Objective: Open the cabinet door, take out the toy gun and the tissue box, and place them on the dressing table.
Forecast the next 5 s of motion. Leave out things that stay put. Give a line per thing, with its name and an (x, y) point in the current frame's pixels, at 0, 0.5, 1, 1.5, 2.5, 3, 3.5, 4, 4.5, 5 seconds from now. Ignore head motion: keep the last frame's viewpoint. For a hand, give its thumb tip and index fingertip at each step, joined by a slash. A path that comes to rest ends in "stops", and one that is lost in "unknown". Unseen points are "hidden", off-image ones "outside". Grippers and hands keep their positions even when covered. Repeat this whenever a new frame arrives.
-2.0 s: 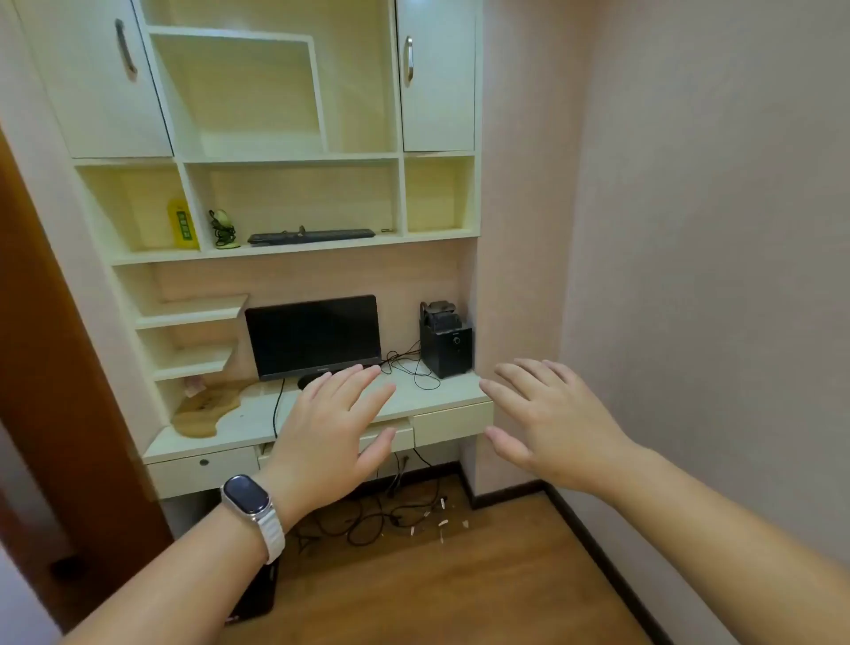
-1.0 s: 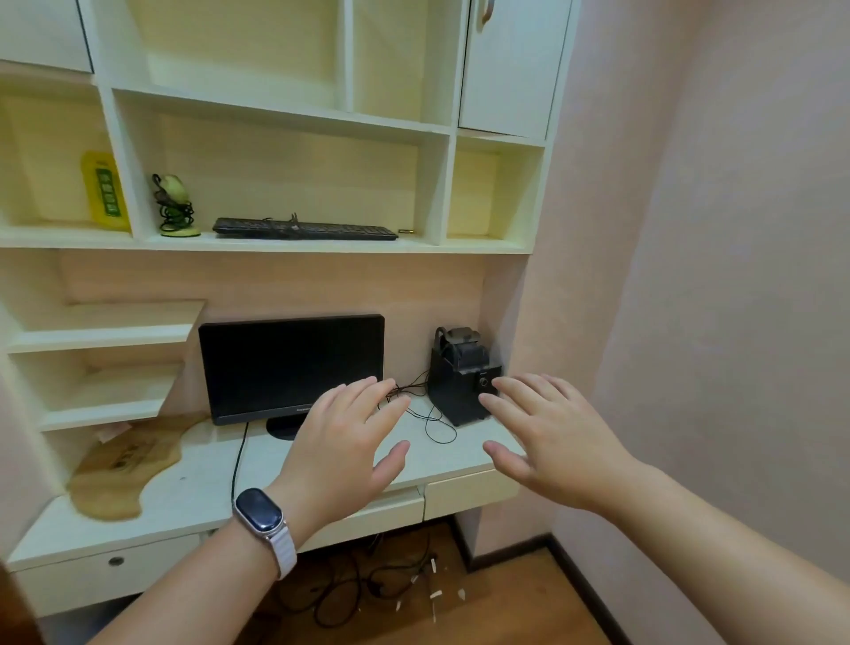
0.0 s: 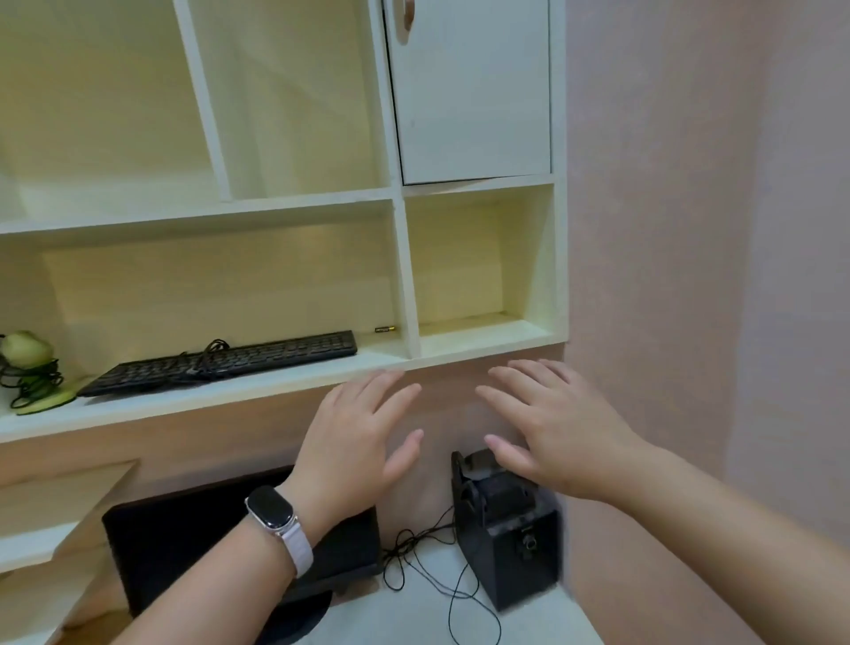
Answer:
cream cabinet door with metal handle: (471, 82) (471, 82) (471, 82) (459, 21) outside outside (646, 4) stops
white and purple toy gun: hidden hidden hidden hidden (444, 146) (444, 146) (444, 146) (453, 142) (454, 145) (467, 103)
light blue tissue box: hidden hidden hidden hidden (487, 148) (487, 148) (487, 148) (487, 148) (488, 137) (507, 112)
left hand: (415, 431)/(410, 390) (396, 273)/(393, 244) (400, 231)/(400, 203) (401, 231)/(403, 207) (423, 225)/(417, 198) (424, 222)/(417, 195) (455, 182)/(450, 159) (458, 166)/(450, 127) (462, 155)/(452, 131) (485, 122)/(470, 87)
right hand: (494, 436)/(491, 393) (456, 303)/(460, 273) (411, 201)/(405, 169) (412, 179)/(411, 152) (530, 132)/(538, 123) (653, 121)/(663, 104) (510, 149)/(513, 128) (469, 157)/(472, 140) (485, 150)/(485, 153) (497, 130)/(506, 131)

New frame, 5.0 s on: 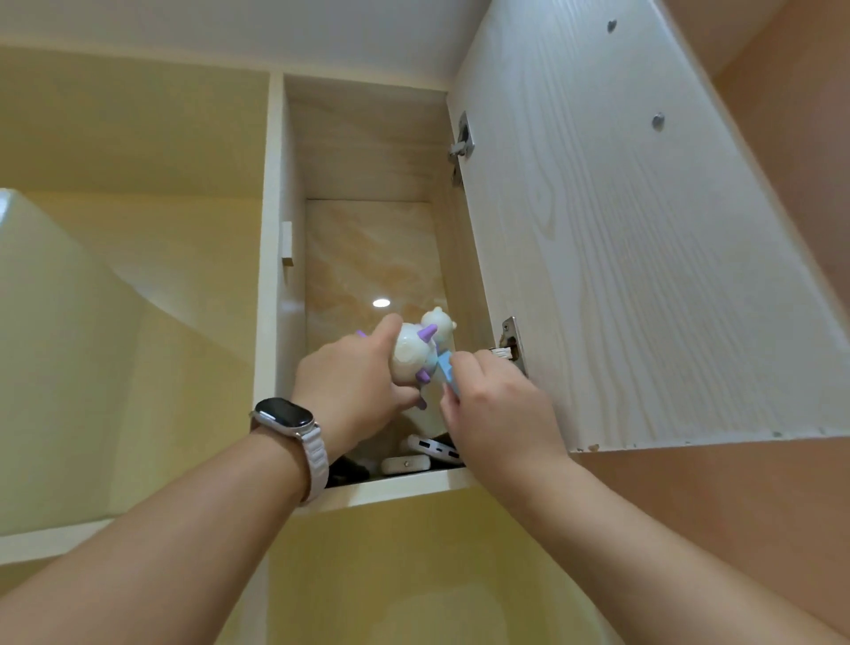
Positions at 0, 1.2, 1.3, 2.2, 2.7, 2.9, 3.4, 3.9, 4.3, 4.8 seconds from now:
white and purple toy gun: (409, 354) (347, 482) (330, 516) hidden hidden hidden hidden hidden hidden hidden
light blue tissue box: (448, 372) (479, 586) (463, 632) hidden hidden hidden hidden hidden hidden hidden
left hand: (430, 380)/(404, 336) (369, 549)/(281, 472) (346, 606)/(273, 504) unknown
right hand: (450, 391)/(462, 392) (465, 590)/(497, 552) (471, 619)/(493, 582) unknown

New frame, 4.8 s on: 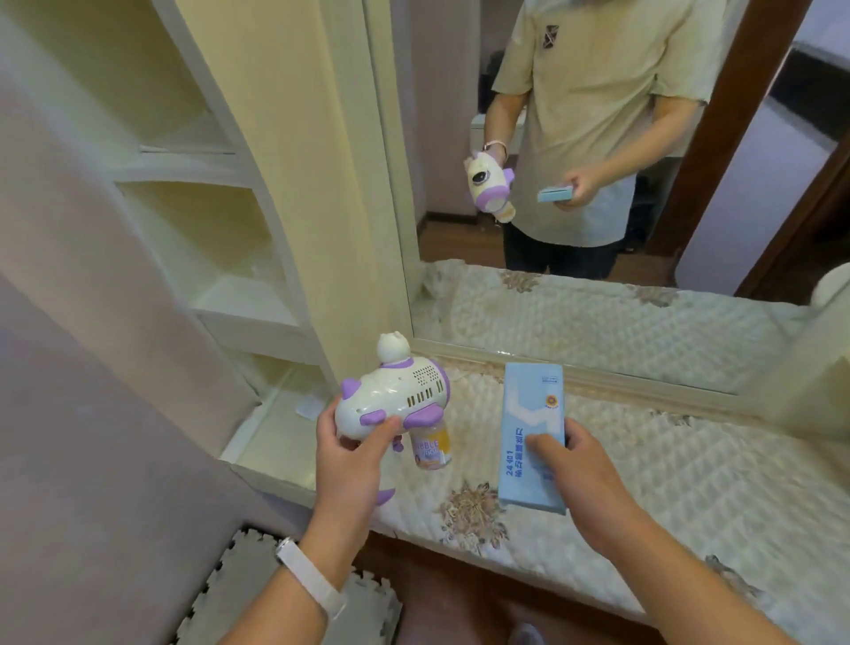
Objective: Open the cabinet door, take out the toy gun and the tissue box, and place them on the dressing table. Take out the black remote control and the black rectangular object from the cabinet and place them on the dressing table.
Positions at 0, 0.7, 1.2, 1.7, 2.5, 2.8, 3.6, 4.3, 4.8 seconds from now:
white and purple toy gun: (393, 398) (408, 381) (404, 376) (414, 395) (405, 381) (405, 381) (405, 381) hidden hidden
light blue tissue box: (533, 435) (504, 401) (480, 391) (471, 394) (474, 394) (474, 394) hidden hidden hidden
left hand: (395, 414)/(359, 393) (421, 370)/(392, 367) (408, 364)/(381, 370) (418, 393)/(400, 394) (416, 444)/(396, 430) (421, 524)/(397, 501) outside unknown
right hand: (531, 441)/(527, 430) (505, 408)/(503, 404) (480, 400)/(481, 395) (472, 400)/(484, 402) (474, 427)/(478, 414) (471, 487)/(464, 466) outside unknown

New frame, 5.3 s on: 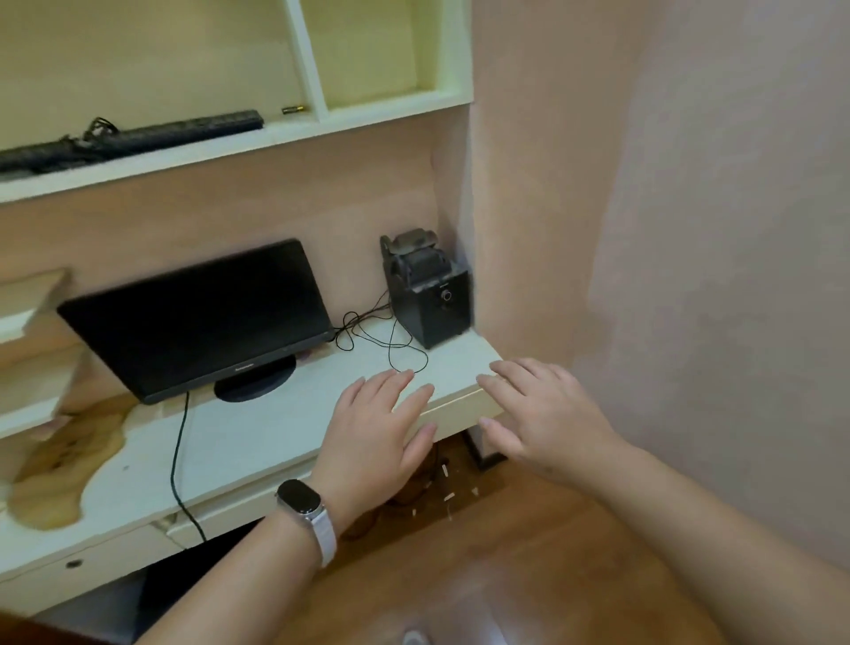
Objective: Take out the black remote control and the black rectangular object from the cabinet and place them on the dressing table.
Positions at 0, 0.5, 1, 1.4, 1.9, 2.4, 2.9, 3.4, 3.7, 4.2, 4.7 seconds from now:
black rectangular power bank: hidden hidden outside outside outside outside outside outside outside outside (440, 12)
left hand: (427, 422)/(424, 390) (372, 268)/(375, 251) (333, 138)/(337, 121) outside outside outside outside outside outside outside (370, 31)/(370, 35)
right hand: (487, 417)/(491, 385) (422, 266)/(432, 247) (381, 141)/(392, 123) outside outside outside outside outside outside outside (434, 27)/(435, 7)

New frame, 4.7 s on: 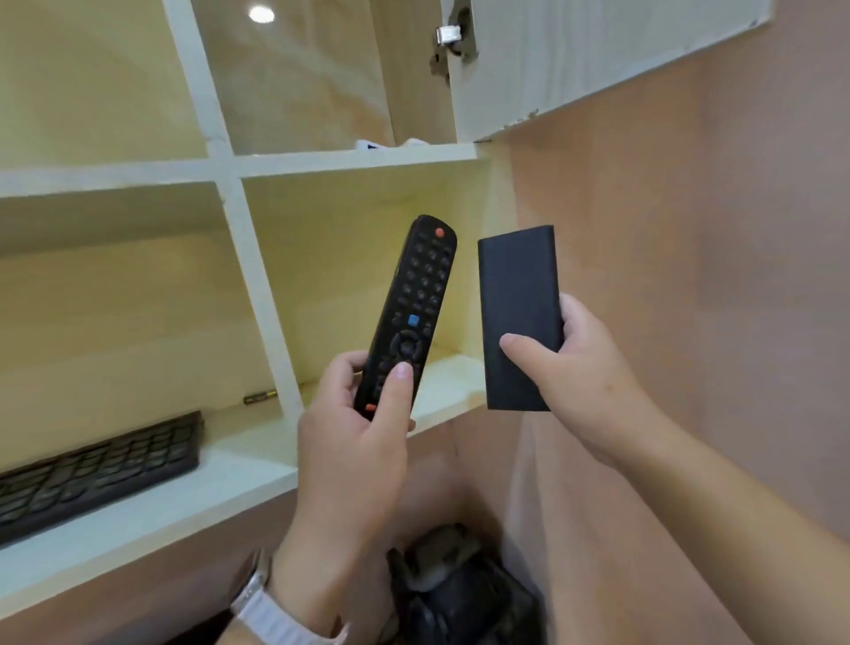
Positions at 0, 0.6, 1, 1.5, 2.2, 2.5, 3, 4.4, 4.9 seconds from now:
black remote control: (408, 321) (521, 561) outside hidden hidden hidden hidden hidden hidden
black rectangular power bank: (521, 318) (709, 600) outside hidden hidden hidden hidden hidden hidden
left hand: (404, 361)/(403, 367) (516, 599)/(515, 578) outside unknown
right hand: (508, 336)/(510, 312) (647, 630)/(665, 578) unknown

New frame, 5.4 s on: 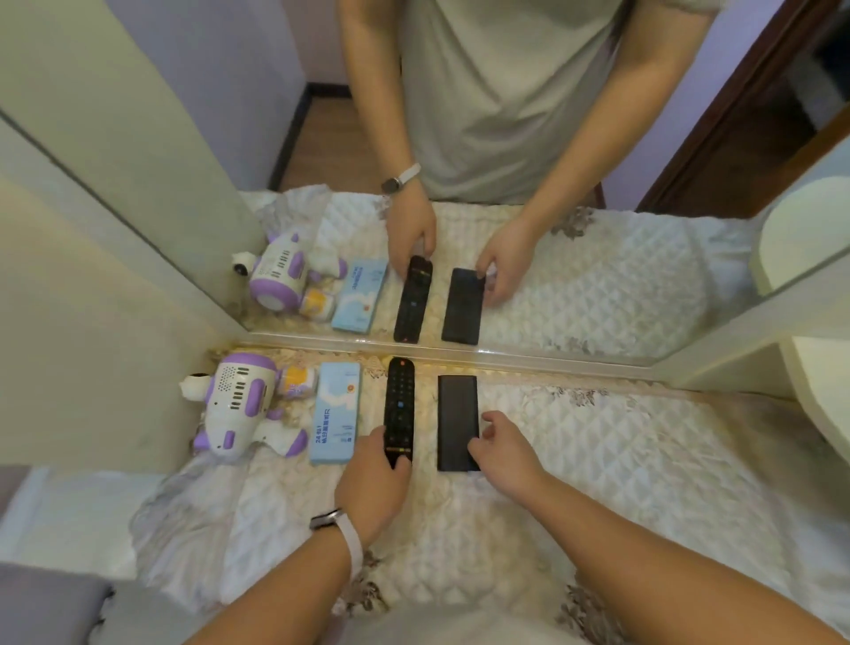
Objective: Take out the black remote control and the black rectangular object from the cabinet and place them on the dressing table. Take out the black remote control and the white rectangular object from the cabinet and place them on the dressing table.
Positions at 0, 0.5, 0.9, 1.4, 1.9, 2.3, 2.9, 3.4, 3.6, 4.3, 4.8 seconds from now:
black rectangular power bank: (458, 422) (446, 403) (446, 403) (446, 403) hidden hidden hidden hidden hidden hidden hidden
left hand: (405, 453)/(403, 445) (422, 545)/(409, 511) outside outside unknown
right hand: (473, 437)/(479, 415) (468, 499)/(453, 466) outside/(362, 608) outside unknown

